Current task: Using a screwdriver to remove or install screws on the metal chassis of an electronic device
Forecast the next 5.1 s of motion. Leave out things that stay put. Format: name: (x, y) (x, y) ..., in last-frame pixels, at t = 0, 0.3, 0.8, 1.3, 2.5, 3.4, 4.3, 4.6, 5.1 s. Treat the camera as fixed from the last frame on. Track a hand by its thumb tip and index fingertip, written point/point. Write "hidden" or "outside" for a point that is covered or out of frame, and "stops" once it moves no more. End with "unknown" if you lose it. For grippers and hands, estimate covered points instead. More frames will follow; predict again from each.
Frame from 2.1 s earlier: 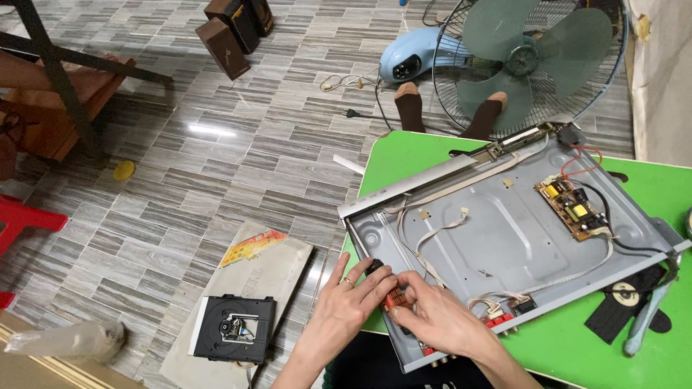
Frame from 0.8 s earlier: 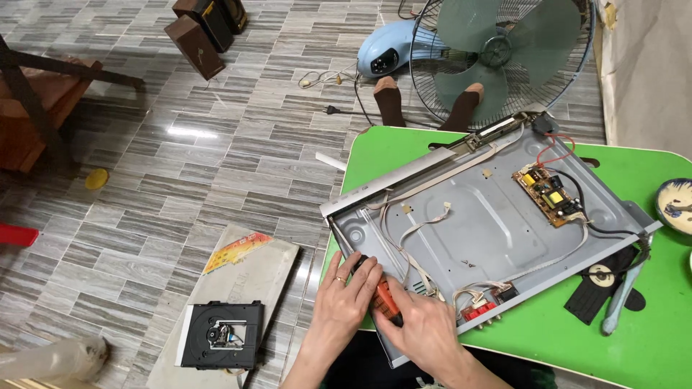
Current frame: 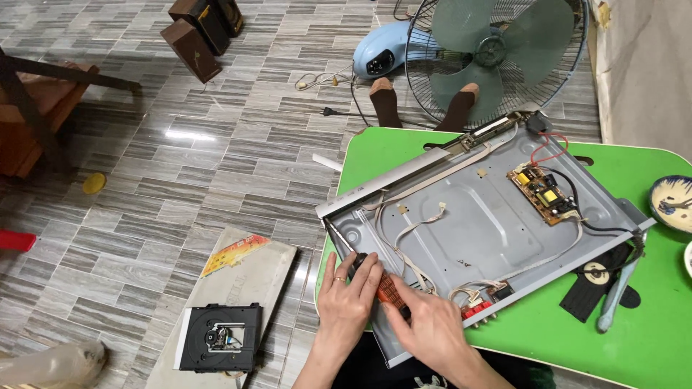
left hand: (383, 275)/(380, 263) (377, 271)/(378, 257) (374, 285)/(380, 266) (317, 221)/(318, 198) (332, 254)/(335, 244) (362, 268)/(359, 287) (365, 266)/(367, 284) (364, 265)/(366, 285) (371, 266)/(366, 282)
right hand: (389, 304)/(389, 273) (378, 310)/(393, 267) (373, 305)/(382, 275) (375, 292)/(384, 302) (371, 290)/(374, 271) (362, 306)/(375, 263) (373, 301)/(382, 270) (370, 311)/(386, 272) (374, 305)/(382, 267)

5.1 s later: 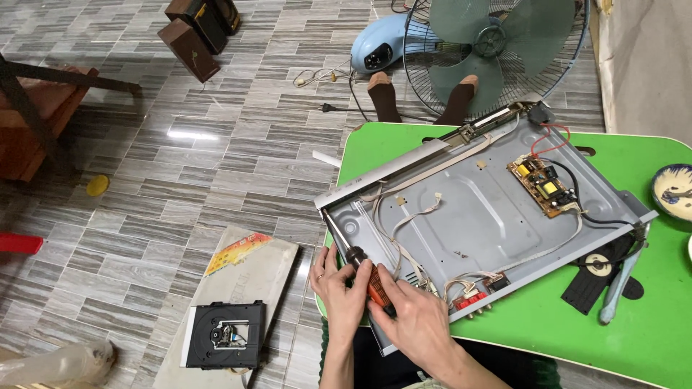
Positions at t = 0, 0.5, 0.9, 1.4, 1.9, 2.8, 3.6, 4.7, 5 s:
left hand: (368, 263)/(364, 280) (361, 261)/(366, 281) (365, 261)/(365, 286) (374, 265)/(364, 272) (372, 267)/(367, 271) (366, 263)/(367, 279) (364, 263)/(367, 278) (312, 195)/(325, 187) (319, 200)/(332, 192)
right hand: (372, 303)/(380, 265) (372, 302)/(381, 265) (380, 300)/(377, 270) (377, 303)/(386, 269) (375, 307)/(381, 269) (366, 316)/(386, 263) (373, 305)/(383, 268) (365, 302)/(376, 263) (373, 310)/(376, 266)

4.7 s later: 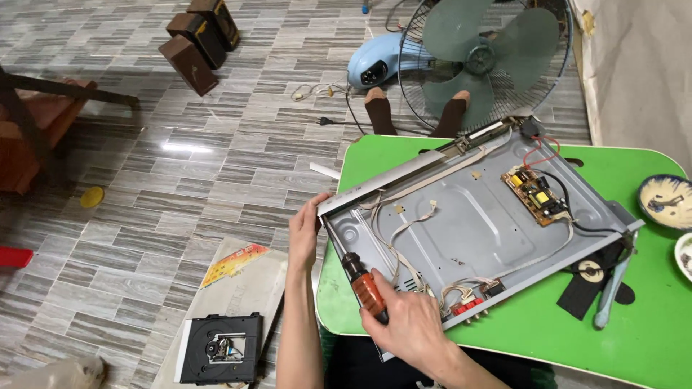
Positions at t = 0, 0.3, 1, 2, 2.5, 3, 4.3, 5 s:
orange and black screwdriver: (355, 268) (363, 273) (363, 271) (362, 274) (370, 272) (367, 270) stops
left hand: (314, 203)/(326, 196) (321, 209)/(334, 200) (322, 213)/(331, 202) (321, 213)/(331, 202) (320, 222)/(315, 206) (374, 272)/(366, 285) (373, 273)/(367, 292) (373, 276)/(367, 295)
right hand: (366, 308)/(376, 270) (374, 316)/(377, 272) (376, 295)/(371, 267) (371, 305)/(369, 264) (377, 301)/(384, 258) (375, 301)/(385, 253) (375, 310)/(379, 274) (371, 313)/(386, 276)

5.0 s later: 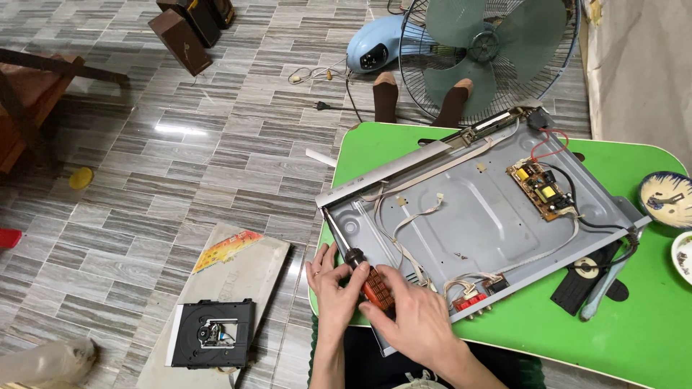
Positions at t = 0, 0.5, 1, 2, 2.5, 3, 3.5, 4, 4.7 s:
orange and black screwdriver: (358, 263) (360, 261) (359, 261) (362, 261) (362, 260) (371, 261) (442, 259) (596, 283) (495, 281)
left hand: (367, 266)/(361, 285) (365, 266)/(362, 284) (364, 267)/(360, 286) (366, 266)/(363, 283) (367, 268)/(362, 286) (364, 266)/(369, 269) (348, 235)/(346, 233) (351, 232)/(345, 229) (460, 263)/(456, 258)
right hand: (364, 305)/(380, 267) (371, 294)/(378, 264) (362, 303)/(380, 273) (371, 289)/(381, 260) (367, 296)/(379, 257) (375, 295)/(386, 259) (457, 301)/(456, 268) (643, 344)/(567, 297) (497, 322)/(484, 296)

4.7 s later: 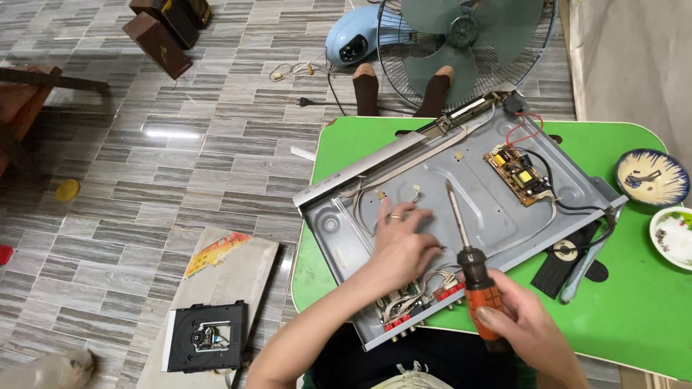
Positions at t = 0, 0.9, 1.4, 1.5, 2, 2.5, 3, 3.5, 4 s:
orange and black screwdriver: (474, 268) (393, 226) (384, 220) (383, 219) (378, 217) (373, 233) (369, 230) (371, 233) (372, 236)
left hand: (440, 252)/(436, 248) (346, 204)/(348, 195) (322, 189)/(324, 176) stops
right hand: (477, 309)/(464, 284) (406, 253)/(402, 223) (396, 239)/(388, 220) (395, 242)/(390, 220) (389, 240)/(390, 221) (377, 260)/(383, 234) (371, 251)/(379, 231) (371, 265)/(382, 240) (380, 258)/(383, 235)

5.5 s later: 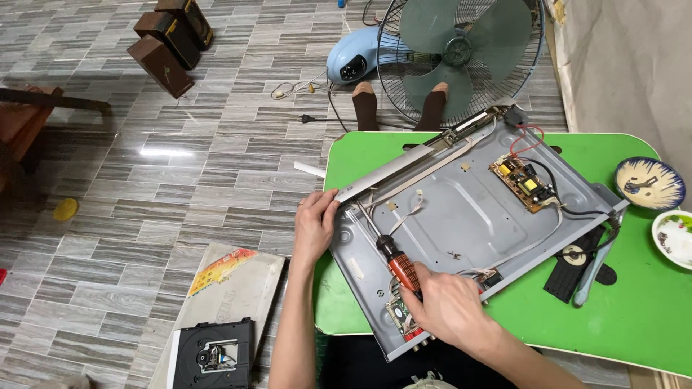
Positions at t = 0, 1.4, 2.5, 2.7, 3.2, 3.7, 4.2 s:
orange and black screwdriver: (388, 249) (389, 247) (391, 245) stops
right hand: (404, 285)/(420, 276) (404, 283)/(409, 266) (398, 271)/(408, 244) (408, 272)/(408, 241) (409, 270)/(421, 237) (415, 269)/(417, 233) (408, 266)/(399, 241)

